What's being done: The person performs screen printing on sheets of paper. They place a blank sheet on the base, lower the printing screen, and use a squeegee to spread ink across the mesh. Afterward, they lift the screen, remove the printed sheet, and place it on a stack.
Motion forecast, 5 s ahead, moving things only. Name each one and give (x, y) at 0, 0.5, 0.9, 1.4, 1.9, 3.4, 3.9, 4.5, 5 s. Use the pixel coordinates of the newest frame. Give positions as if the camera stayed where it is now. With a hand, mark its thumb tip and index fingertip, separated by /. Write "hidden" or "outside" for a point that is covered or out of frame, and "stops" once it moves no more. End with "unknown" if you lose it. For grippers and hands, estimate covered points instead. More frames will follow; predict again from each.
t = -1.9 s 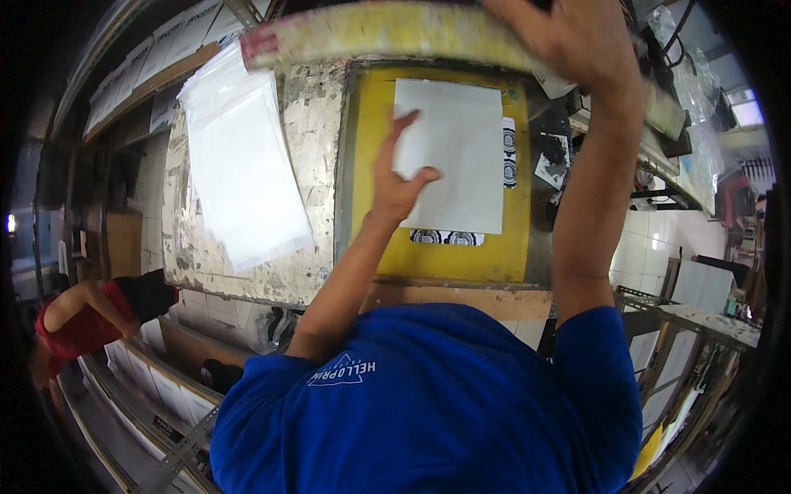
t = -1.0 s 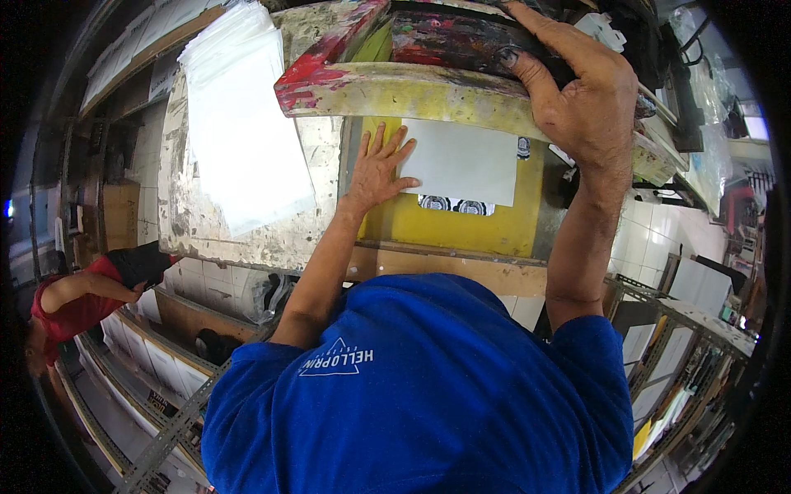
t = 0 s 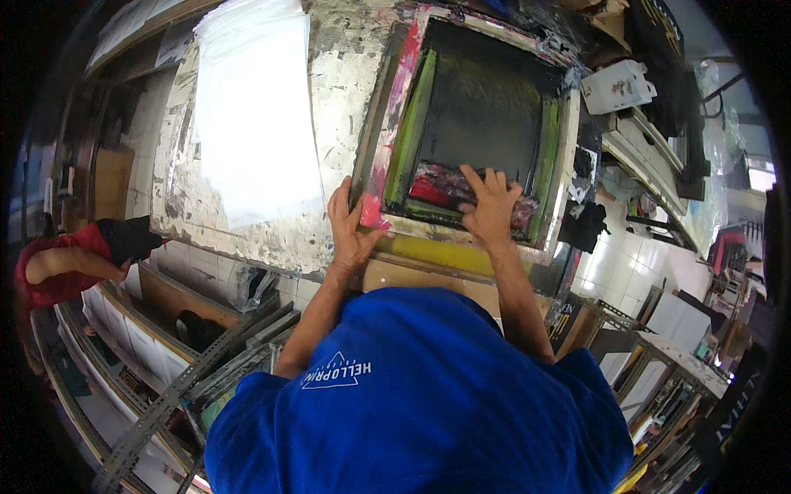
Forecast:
wooden screen printing frame: (476, 133) (469, 136) (471, 129) (491, 129) (557, 59) (552, 1) outside (584, 1) (586, 9)
ink-stained red squeegee: (472, 196) (498, 71) (500, 41) (501, 141) (604, 29) outside outside hidden hidden
white sheet: hidden hidden hidden hidden (551, 164) (240, 165) (164, 235) stops
white sheet: hidden hidden hidden hidden hidden hidden (257, 138) (437, 119) (433, 116)
left hand: (390, 232)/(369, 191) (392, 237)/(367, 197) (393, 241)/(366, 197) (395, 230)/(358, 187) (393, 59)/(371, 36) (207, 162)/(191, 166) (304, 157)/(298, 151) (449, 153)/(453, 113) (325, 141)/(292, 120)
right hand: (465, 208)/(464, 167) (492, 80)/(493, 44) (501, 43)/(497, 20) (515, 154)/(515, 106) (623, 67)/(622, 2) outside outside unknown

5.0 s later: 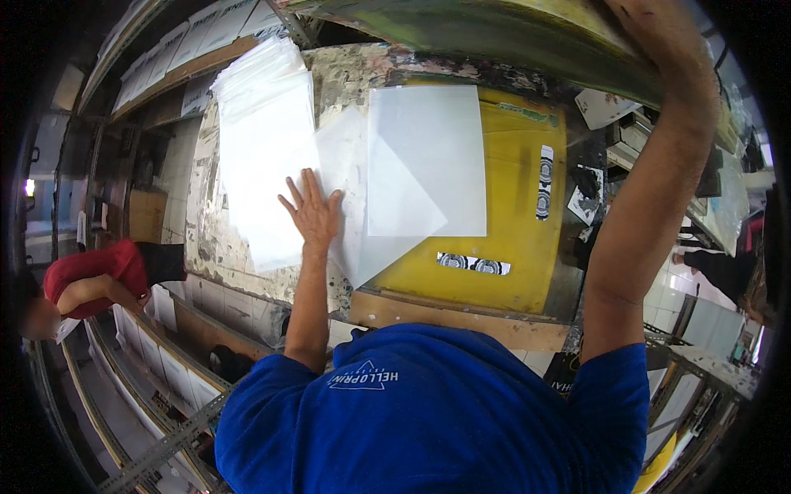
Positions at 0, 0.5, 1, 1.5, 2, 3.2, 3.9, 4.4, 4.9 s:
wooden screen printing frame: (519, 31) (525, 33) (523, 47) (526, 55) (520, 58) (478, 169) (476, 165) (478, 163) (471, 166)
ink-stained red squeegee: hidden hidden hidden hidden hidden (494, 106) (477, 245) (487, 195) (493, 91)
white sheet: (426, 161) (426, 161) (487, 173) (486, 182) (483, 184) hidden hidden hidden hidden
white sheet: (365, 198) (289, 213) stops
left hand: (339, 189)/(308, 171) (366, 189)/(353, 158) (480, 218)/(478, 177) (480, 227)/(478, 183) (480, 220)/(475, 172) (413, 276)/(378, 237) (414, 271)/(381, 231) (404, 272)/(384, 237) (409, 276)/(382, 240)
right hand: outside outside outside outside outside (491, 111)/(486, 95) (478, 247)/(468, 216) (486, 206)/(478, 164) (490, 96)/(482, 62)

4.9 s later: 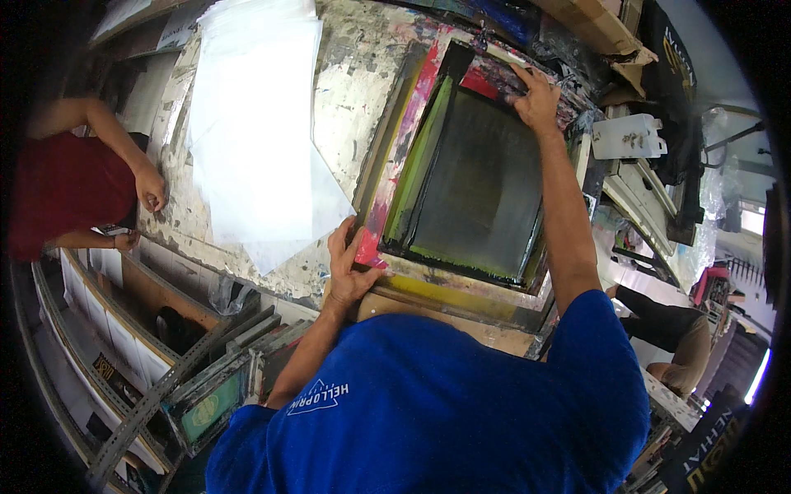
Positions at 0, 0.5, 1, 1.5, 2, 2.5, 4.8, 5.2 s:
wooden screen printing frame: (476, 167) (485, 167) (530, 188) (640, 133) (639, 102) (598, 74) (626, 131) (530, 195)
ink-stained red squeegee: (513, 93) (538, 89) (526, 227) (652, 84) (658, 64) (662, 50) hidden (526, 222)
white sheet: hidden hidden (479, 288) (480, 180) (482, 179) (384, 143) hidden hidden
white sheet: (277, 191) (277, 191) (277, 191) (277, 191) (277, 191) (277, 191) (490, 191) (487, 291)
left hand: (388, 268)/(366, 227) (389, 270)/(364, 228) (415, 248)/(340, 177) (450, 83)/(441, 64) (433, 80)/(424, 79) (273, 121)/(275, 123) (503, 256)/(520, 219) (423, 255)/(353, 164)
right hand: (508, 97)/(511, 61) (538, 93)/(546, 66) (545, 256)/(557, 198) (700, 138)/(701, 61) (706, 101)/(696, 46) (684, 98)/(685, 45) (677, 108)/(681, 56) (547, 245)/(560, 200)

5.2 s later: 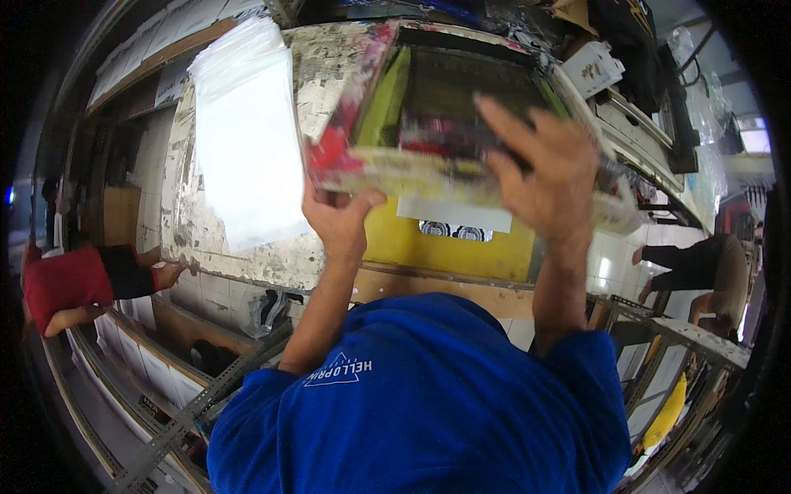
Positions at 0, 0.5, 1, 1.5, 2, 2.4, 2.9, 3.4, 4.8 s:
wooden screen printing frame: (467, 117) (458, 136) (451, 138) (449, 139) (460, 135) (476, 72) (496, 5) outside (488, 4)
ink-stained red squeegee: (467, 138) (456, 209) (469, 96) (467, 63) (472, 196) (508, 37) hidden hidden outside
white sheet: (454, 212) (454, 212) (454, 212) (454, 212) (454, 212) (454, 212) (460, 154) (437, 134) (167, 268)
left hand: (390, 197)/(324, 142) (385, 243)/(358, 208) (387, 248)/(359, 216) (389, 251)/(361, 215) (377, 232)/(346, 203) (343, 97)/(312, 78) (419, 83)/(413, 73) (348, 81)/(344, 81) (305, 191)/(295, 186)
right hand: (503, 159)/(484, 104) (455, 221)/(440, 182) (466, 104)/(455, 68) (465, 69)/(452, 47) (472, 208)/(455, 172) (531, 83)/(528, 14) outside outside outside

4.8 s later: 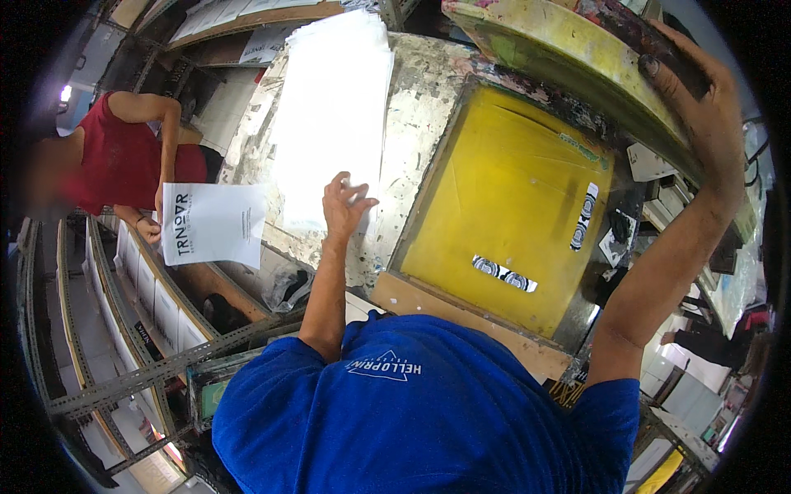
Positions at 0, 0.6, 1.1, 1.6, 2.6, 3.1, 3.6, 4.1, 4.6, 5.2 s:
wooden screen printing frame: (593, 74) (578, 61) (607, 67) (621, 91) (549, 182) (526, 185) (520, 181) (518, 177) (536, 184) (593, 113)
ink-stained red squeegee: (637, 35) (614, 26) hidden hidden (546, 229) (517, 245) (550, 132) (557, 95) (547, 200) (631, 78)
white sheet: (334, 154) (324, 155) (470, 172) (527, 195) hidden hidden hidden hidden hidden (582, 206)
left hand: (369, 194)/(361, 186) (355, 180)/(353, 179) (488, 220)/(492, 186) (531, 253)/(546, 221) (452, 243)/(417, 187) (432, 263)/(419, 227) (431, 272)/(417, 232) (434, 273)/(417, 232) (437, 264)/(413, 222) (480, 90)/(472, 81)
right hand: (654, 70)/(655, 35) (632, 59)/(631, 16) (633, 56)/(632, 33) (631, 61)/(644, 36) (550, 242)/(557, 205) (510, 255)/(511, 214) (545, 139)/(543, 103) (555, 98)/(552, 74) (556, 208)/(562, 165) (654, 98)/(645, 42)

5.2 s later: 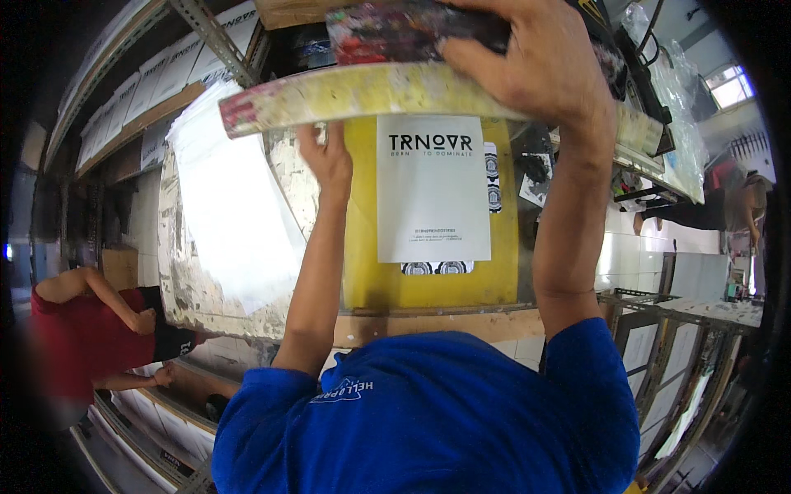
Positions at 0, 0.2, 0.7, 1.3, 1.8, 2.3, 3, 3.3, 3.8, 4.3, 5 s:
wooden screen printing frame: (433, 84) (430, 51) (425, 36) (394, 37) (412, 46) (411, 41) (428, 54) (427, 58) (414, 148) (422, 175) (415, 176)
ink-stained red squeegee: (426, 35) (398, 4) outside outside outside outside (438, 42) (431, 68) (419, 113) (439, 250) (425, 111)
white sheet: (434, 188) (427, 186) (408, 176) (225, 232) (192, 285) (192, 285) (192, 285) hidden hidden hidden hidden
white sheet: hidden hidden hidden hidden (249, 241) (353, 198) (426, 186) (427, 187) (414, 235) hidden hidden
left hand: (333, 115)/(323, 110) (365, 119)/(352, 107) (329, 124)/(326, 123) (180, 279)/(183, 281) (317, 263)/(308, 258) (394, 236)/(383, 206) (455, 240)/(457, 207) (455, 241)/(457, 205) (355, 235)/(285, 181) (374, 289)/(339, 257) (372, 293)/(342, 266)
right hand: (457, 39)/outside (439, 3)/outside outside outside outside outside outside (422, 3)/outside (447, 128)/(421, 75) (432, 257)/(412, 227) (423, 121)/(405, 88)

